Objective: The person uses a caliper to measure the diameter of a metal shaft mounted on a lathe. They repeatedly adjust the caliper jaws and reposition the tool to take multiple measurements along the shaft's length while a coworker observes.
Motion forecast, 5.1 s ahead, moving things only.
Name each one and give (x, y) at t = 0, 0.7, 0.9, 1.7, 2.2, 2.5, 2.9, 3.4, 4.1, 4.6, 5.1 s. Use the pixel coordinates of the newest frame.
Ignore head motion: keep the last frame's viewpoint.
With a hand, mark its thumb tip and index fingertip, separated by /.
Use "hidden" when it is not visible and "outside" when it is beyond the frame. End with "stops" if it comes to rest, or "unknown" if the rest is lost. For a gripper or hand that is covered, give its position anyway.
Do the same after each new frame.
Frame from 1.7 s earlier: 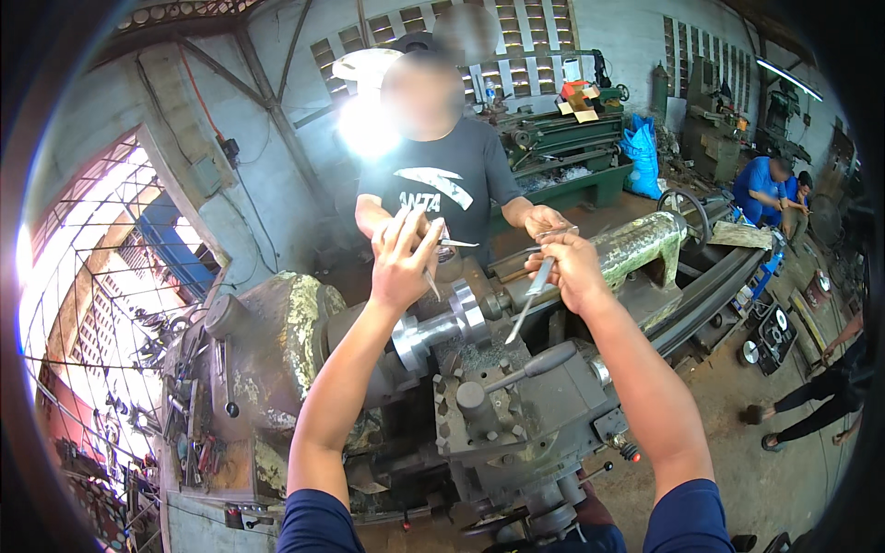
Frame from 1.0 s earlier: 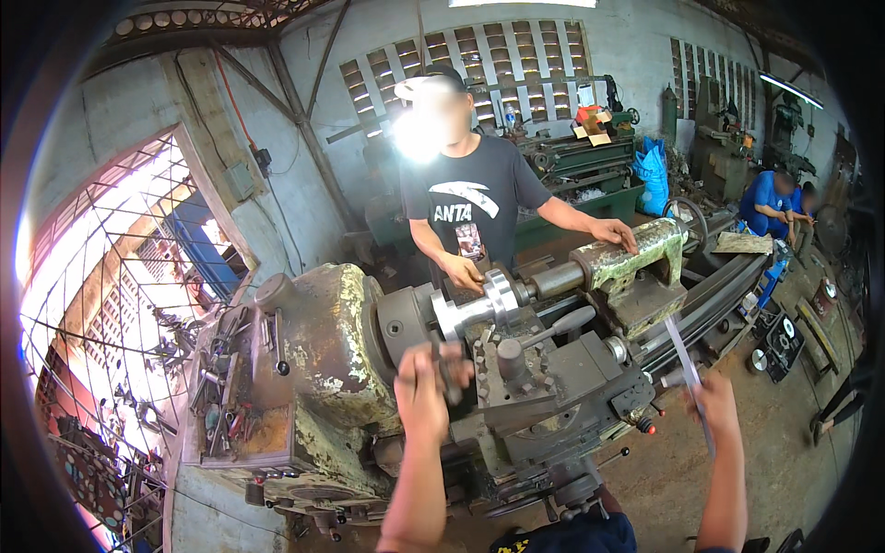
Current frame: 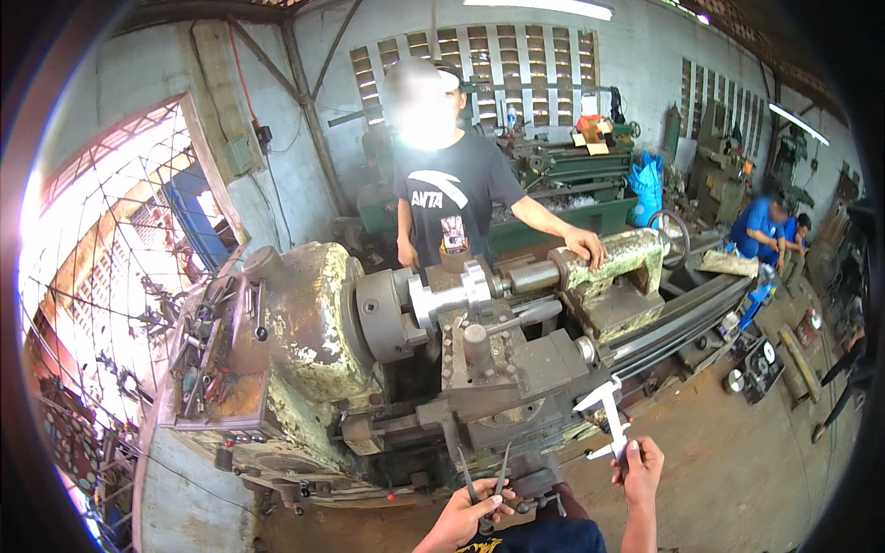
silver vernier caliper: (615, 429) (515, 493) (501, 506) (495, 509) (496, 513) (495, 515) (494, 518) (482, 507) (476, 497) (479, 495) (483, 492)
dark steel spring caliper: (484, 495) (452, 478) (452, 481) (448, 487) (450, 491) (447, 491) (449, 484) (442, 476) (435, 466) (439, 465) (445, 462)
left hand: (493, 489)/(505, 485) (433, 463)/(466, 461) (454, 483)/(467, 473) (465, 501)/(464, 480) (464, 501)/(466, 481) (462, 502)/(463, 481) (462, 497)/(467, 478) (455, 489)/(458, 469) (446, 478)/(450, 460) (451, 476)/(455, 459) (456, 473)/(460, 456)
right hand: (633, 440)/(625, 450) (540, 493)/(540, 491) (521, 504)/(522, 502) (513, 508)/(519, 505) (515, 511)/(523, 510) (512, 513)/(521, 512) (514, 519)/(513, 518) (504, 510)/(508, 508) (490, 499)/(504, 497) (494, 498)/(507, 498) (499, 495)/(512, 494)

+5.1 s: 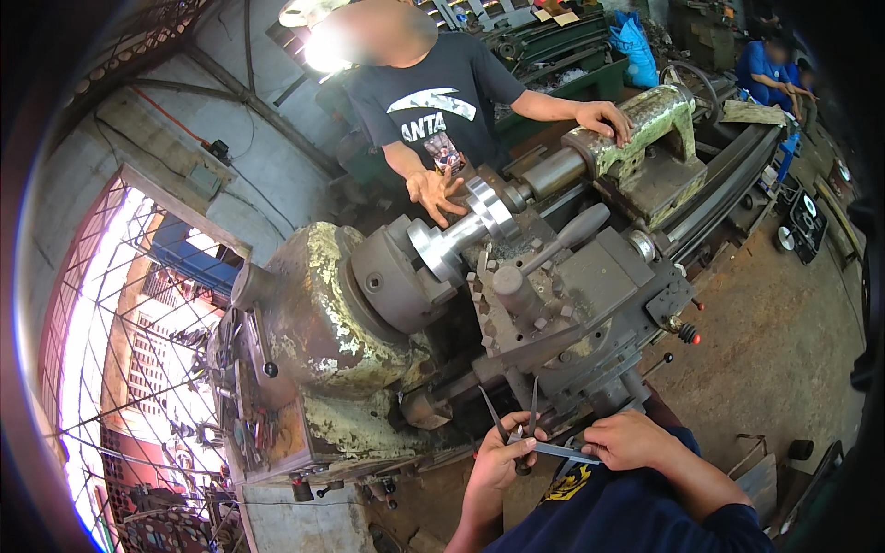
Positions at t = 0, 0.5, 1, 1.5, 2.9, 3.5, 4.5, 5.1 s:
silver vernier caliper: (567, 453) (570, 450) (571, 444) (573, 451) (580, 448) (587, 452) (653, 446) (634, 472)
dark steel spring caliper: (517, 429) (518, 426) (518, 423) (519, 425) (503, 428) (508, 430) (573, 429) (553, 471)
left hand: (532, 440)/(533, 416) (535, 437)/(535, 414) (535, 434)/(534, 411) (533, 437)/(534, 414) (504, 428)/(516, 407) (512, 436)/(522, 415) (576, 432)/(586, 411) (580, 471)/(565, 452)
right hand: (585, 452)/(599, 447) (585, 448)/(601, 443) (585, 442)/(604, 439) (586, 450)/(603, 447) (606, 455)/(606, 435) (607, 459)/(607, 439) (613, 471)/(607, 455) (595, 495)/(593, 474)

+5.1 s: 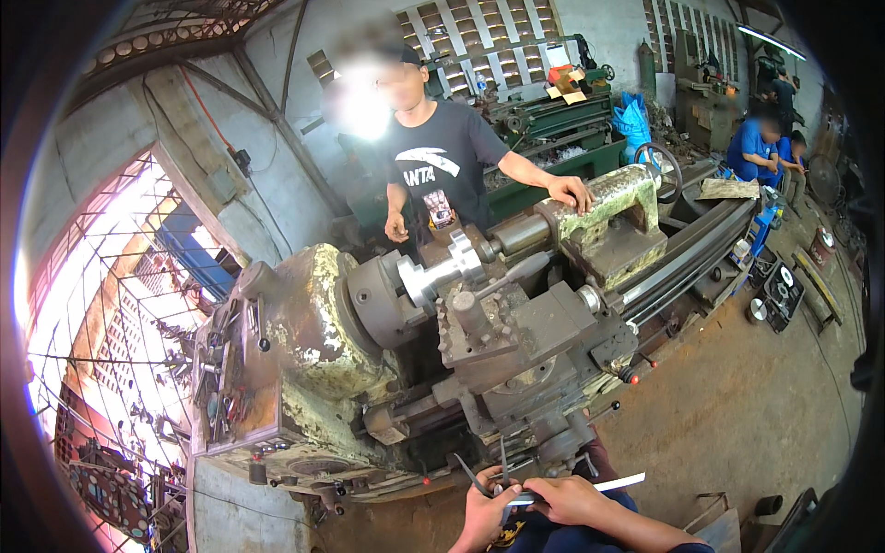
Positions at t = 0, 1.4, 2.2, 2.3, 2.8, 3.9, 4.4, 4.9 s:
silver vernier caliper: (570, 491) (583, 326) (603, 303) (612, 303) (672, 340) (602, 305) (581, 347) (359, 400)
dark steel spring caliper: (492, 484) (447, 521) (588, 492) (588, 492) (613, 491) (588, 464) (467, 493) (337, 494)
left hand: (517, 486)/(506, 470) (452, 523)/(452, 510) (592, 488)/(589, 482) (594, 489)/(590, 483) (626, 500)/(619, 492) (603, 470)/(589, 457) (488, 497)/(444, 481) (358, 500)/(333, 484)
right hand: (530, 508)/(528, 487) (593, 352)/(586, 353) (626, 352)/(621, 363) (633, 360)/(629, 372) (673, 380)/(669, 396) (622, 353)/(618, 339) (597, 397)/(592, 389) (416, 455)/(404, 440)

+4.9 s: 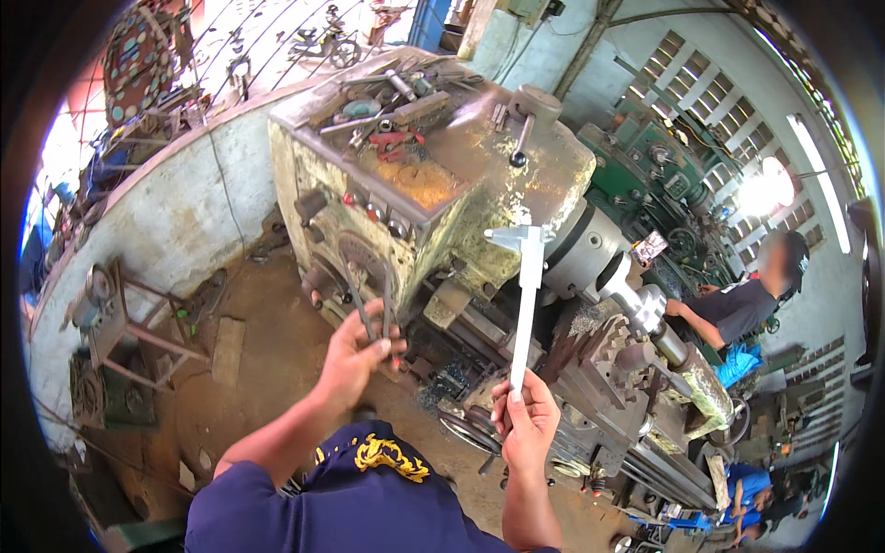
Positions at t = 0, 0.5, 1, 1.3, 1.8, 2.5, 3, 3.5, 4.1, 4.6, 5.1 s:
silver vernier caliper: (527, 304) (467, 157) (470, 129) (455, 130) (438, 151) stops
dark steel spring caliper: (376, 321) (384, 346) (350, 325) (324, 234) (437, 138) (426, 134) (426, 134) (426, 134) (426, 134) (426, 134) hidden
cross-slide dial with crank: (528, 473) (528, 473) (528, 473) (528, 473) (528, 473) (528, 473) (497, 487) (517, 481) (509, 484) (514, 484) (504, 487)
lever with red knob: (397, 362) (397, 362) (397, 362) (397, 362) (397, 362) (397, 362) (397, 362) (397, 362) (397, 362) (404, 367) (374, 360)
left hand: (389, 349)/(381, 308) (382, 379)/(386, 349) (356, 354)/(350, 319) (330, 266)/(323, 218) (420, 141)/(423, 139) (458, 278)/(465, 263) (412, 425)/(415, 407) (394, 257)/(371, 237) (404, 389)/(402, 371) (409, 372)/(400, 360) (381, 359)/(381, 360)
right hand: (511, 395)/(514, 373) (450, 214)/(458, 188) (453, 155)/(458, 147) (432, 153)/(446, 139) (480, 344)/(484, 336) (533, 493)/(551, 488) (502, 502)/(506, 492) (515, 497)/(517, 479) (507, 498)/(510, 485) (510, 498)/(508, 490) (499, 494)/(513, 487)

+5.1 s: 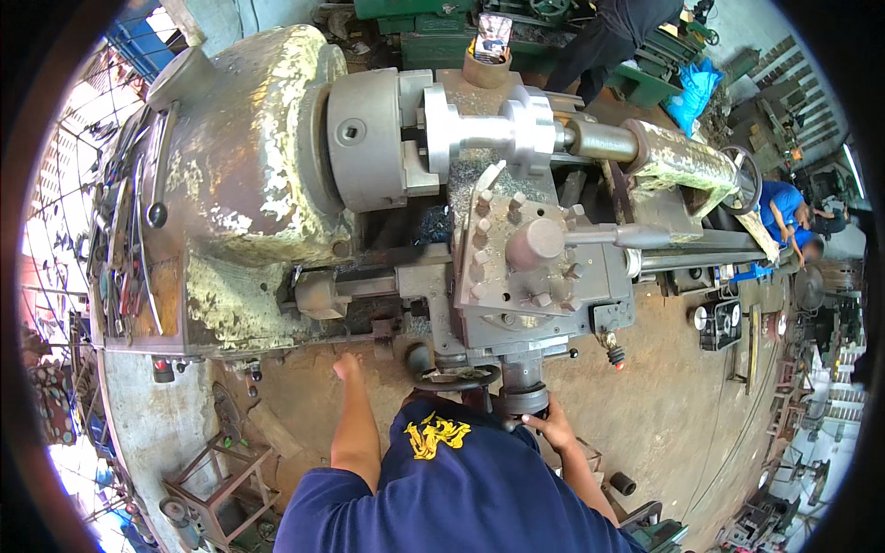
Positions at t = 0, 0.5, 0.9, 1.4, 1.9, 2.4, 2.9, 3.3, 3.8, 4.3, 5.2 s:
left hand: (348, 351)/(350, 350) (354, 356)/(355, 360) (423, 384)/(420, 365) (437, 396)/(432, 390) (433, 393)/(428, 380) (435, 399)/(429, 391) (440, 404)/(439, 399) (437, 397)/(432, 395) (422, 386)/(416, 382) (427, 374)/(433, 380) (435, 375)/(439, 379)
right hand: (520, 417)/(534, 390) (513, 422)/(525, 396) (513, 422)/(523, 403) (515, 424)/(523, 409) (507, 435)/(518, 443) (508, 435)/(534, 426) (505, 411)/(559, 389) (502, 413)/(557, 373) (504, 412)/(554, 375) stops

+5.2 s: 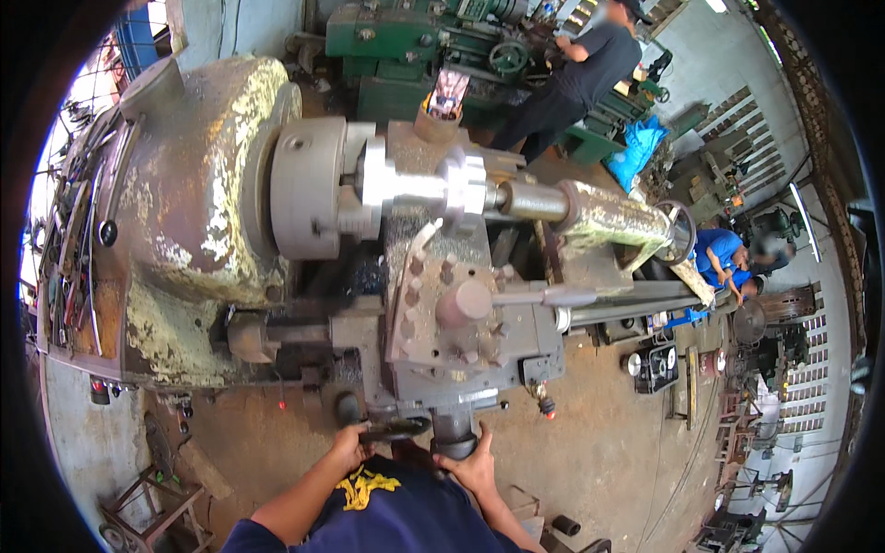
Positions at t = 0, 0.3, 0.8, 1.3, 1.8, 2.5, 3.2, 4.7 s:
left hand: (363, 425)/(368, 429) (360, 426)/(366, 429) (361, 425)/(367, 430) (367, 424)/(371, 429) (360, 428)/(361, 432) (355, 425)/(354, 429) (358, 276)/(364, 251) (359, 436)/(355, 431)
right hand: (435, 457)/(486, 424) (434, 455)/(482, 420) (442, 458)/(481, 416) (436, 457)/(482, 420) (435, 456)/(481, 420) (445, 457)/(473, 418) (499, 392)/(495, 397) (518, 396)/(513, 403)

